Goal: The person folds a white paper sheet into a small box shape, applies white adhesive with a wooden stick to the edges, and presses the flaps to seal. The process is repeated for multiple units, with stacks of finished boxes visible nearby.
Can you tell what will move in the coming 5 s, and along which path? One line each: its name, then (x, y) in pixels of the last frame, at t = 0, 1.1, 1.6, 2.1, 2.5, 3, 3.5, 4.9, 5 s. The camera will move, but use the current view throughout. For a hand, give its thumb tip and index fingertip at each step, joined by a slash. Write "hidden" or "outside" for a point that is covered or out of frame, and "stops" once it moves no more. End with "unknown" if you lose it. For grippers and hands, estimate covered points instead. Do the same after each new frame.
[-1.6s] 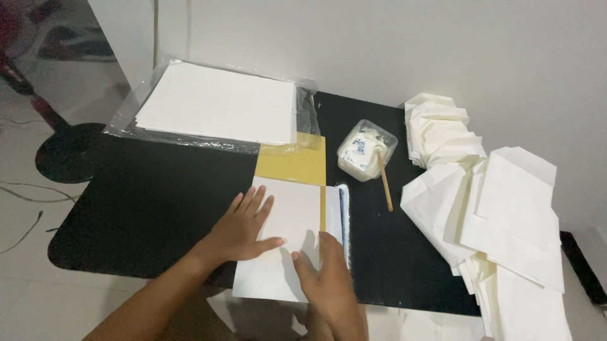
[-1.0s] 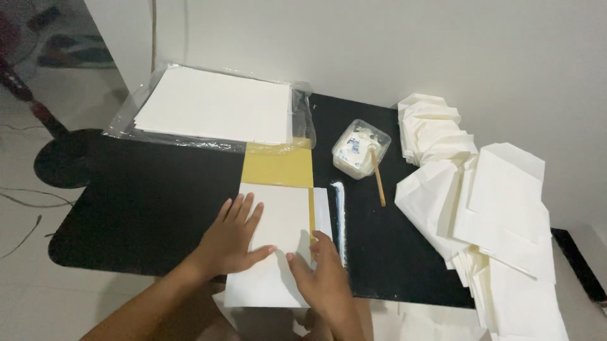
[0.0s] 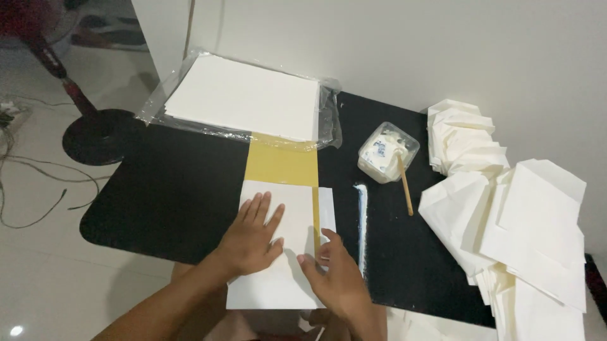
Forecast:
white paper sheet folded into a bag: (281, 244) (256, 295) (265, 281) (274, 262) (282, 247) (285, 242) (285, 240) (286, 233) (286, 234)
yellow cardboard template: (283, 162) (291, 194) (290, 184) (293, 171) (295, 164) (297, 161) stops
left hand: (284, 242)/(282, 207) (264, 284)/(272, 247) (273, 270)/(281, 235) (289, 257)/(294, 215) (300, 241)/(300, 202) (304, 239)/(320, 197) (311, 226)/(324, 205) (315, 215)/(321, 196) (315, 214)/(322, 196)
right hand: (298, 253)/(323, 233) (311, 308)/(312, 289) (312, 293)/(316, 261) (317, 251)/(320, 221) (316, 258)/(319, 227) (312, 267)/(318, 230) (308, 262)/(320, 227) (330, 264)/(324, 238) (336, 259)/(333, 235)

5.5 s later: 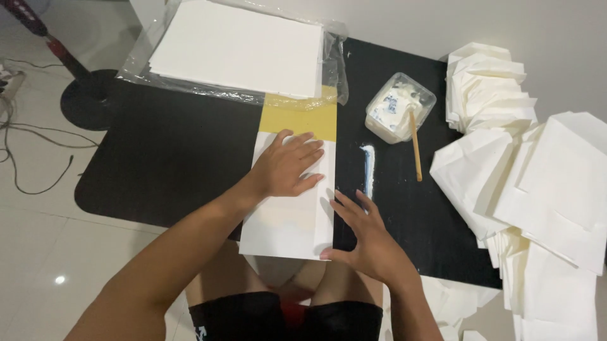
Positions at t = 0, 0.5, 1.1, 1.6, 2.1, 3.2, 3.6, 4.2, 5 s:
yellow cardboard template: (300, 116) (297, 119) (296, 123) (295, 129) (298, 126) (295, 127) (294, 122) (293, 120) (298, 121)
left hand: (322, 176)/(322, 152) (281, 254)/(280, 208) (287, 256)/(288, 213) (288, 256)/(283, 215) (276, 251)/(280, 214) (280, 211)/(286, 188) (279, 193)/(278, 191) (282, 199)/(296, 198) (293, 222)/(297, 194)
right hand: (323, 259)/(331, 201) (303, 267)/(305, 219) (296, 258)/(292, 223) (307, 253)/(295, 225) (313, 248)/(302, 221) (307, 234)/(319, 191) (322, 221)/(327, 193) (321, 216)/(325, 185) (306, 238)/(306, 218)

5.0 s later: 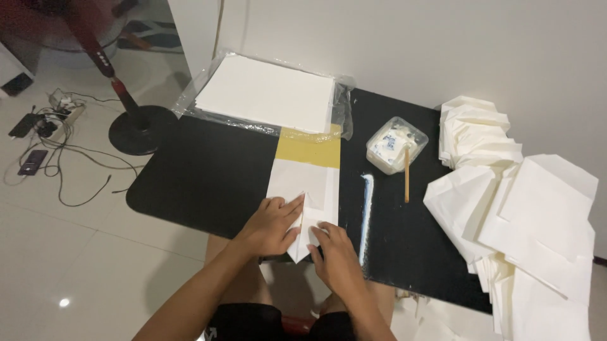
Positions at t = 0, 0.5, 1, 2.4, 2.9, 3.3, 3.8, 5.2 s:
white paper sheet folded into a bag: (303, 204) (305, 203) (304, 205) (312, 200) (313, 202) (312, 211) stops
left hand: (299, 230)/(305, 208) (300, 239)/(306, 216) (300, 245)/(297, 209) (308, 239)/(304, 205) (321, 270)/(307, 218) (299, 266)/(306, 232) (291, 261)/(301, 251) (307, 242)/(311, 220)
right hand: (310, 246)/(311, 229) (303, 252)/(311, 230) (301, 257)/(313, 230) (321, 254)/(316, 188) (308, 290)/(320, 232) (320, 269)/(317, 240) (326, 270)/(318, 254) (317, 243)/(318, 215)

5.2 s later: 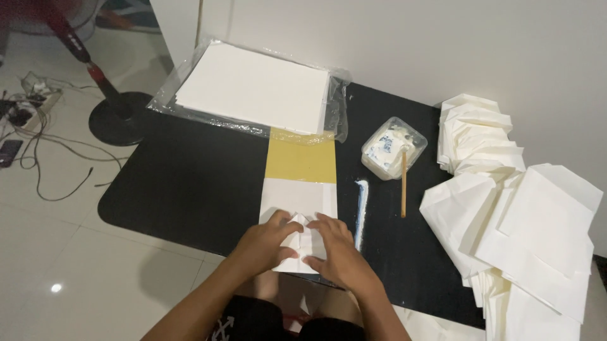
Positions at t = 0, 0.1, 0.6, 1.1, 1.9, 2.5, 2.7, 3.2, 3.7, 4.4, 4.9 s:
white paper sheet folded into a bag: (299, 225) (298, 226) (298, 227) (297, 226) (297, 226) (297, 226) (297, 226) (298, 225) (299, 224) (309, 198) (312, 197)
yellow cardboard template: (302, 157) (300, 158) (300, 159) (299, 157) (299, 159) (299, 157) (300, 158) (301, 156) (302, 156) (308, 139) (307, 140)
wooden glue stick: (404, 184) (404, 184) (404, 184) (404, 184) (404, 184) (404, 184) (404, 184) (404, 184) (403, 182) (446, 159) (391, 174)
left hand: (294, 256)/(299, 232) (297, 257)/(300, 233) (294, 259)/(298, 230) (294, 256)/(296, 240) (291, 253)/(297, 229) (290, 245)/(289, 242) (284, 250)/(289, 247) (282, 265)/(292, 259) (291, 257)/(297, 246) (304, 204)/(299, 201) (302, 197)/(302, 196)
right hand: (305, 259)/(307, 228) (305, 260)/(306, 232) (303, 262)/(303, 231) (301, 262)/(307, 237) (304, 262)/(304, 241) (304, 263)/(301, 247) (304, 262)/(301, 249) (303, 266)/(302, 261) (400, 209)/(409, 186) (479, 155)/(461, 158) (408, 174)/(392, 176)

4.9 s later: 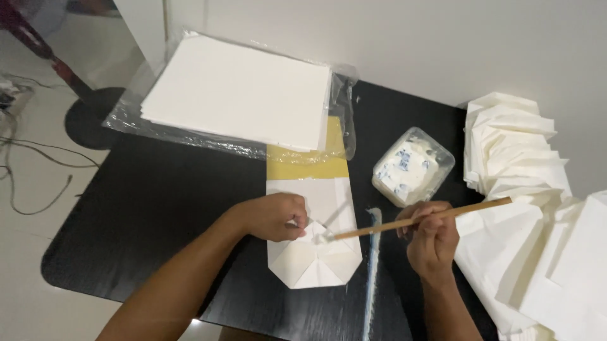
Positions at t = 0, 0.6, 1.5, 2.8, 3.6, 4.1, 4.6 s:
wooden glue stick: (417, 220) (404, 240) (401, 240) (401, 246) (422, 261) (404, 238) (448, 220)
left hand: (301, 233)/(301, 230) (297, 241)/(291, 239) (295, 241)/(296, 236) stops
right hand: (442, 220)/(417, 216) (380, 241)/(374, 234) (377, 235)/(368, 228) (362, 241)/(370, 232) (380, 243)/(385, 238) (367, 232)/(369, 230) (422, 218)/(411, 215)

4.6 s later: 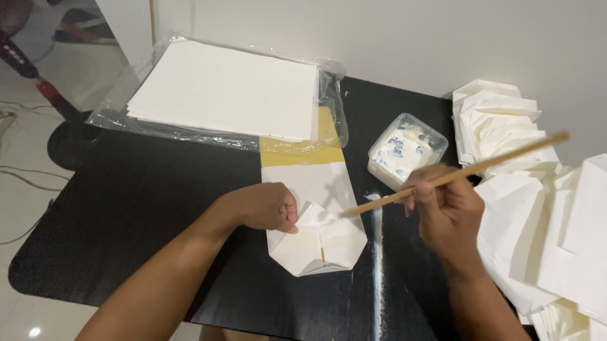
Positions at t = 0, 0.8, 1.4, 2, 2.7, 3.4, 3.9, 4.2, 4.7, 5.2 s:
wooden glue stick: (453, 176) (422, 202) (415, 190) (415, 192) (422, 196) (421, 198) (424, 201) (436, 191) (423, 205) (434, 197)
left hand: (289, 228)/(289, 225) (291, 231)/(285, 229) (288, 240)/(288, 229) stops
right hand: (425, 181)/(413, 183) (409, 200)/(402, 200) (420, 188)/(417, 179) (402, 193)/(401, 190) (407, 198)/(407, 194) (408, 199)/(409, 197) (401, 201)/(405, 198) (423, 190)/(421, 180) (403, 206)/(405, 204) (417, 201)/(416, 197)

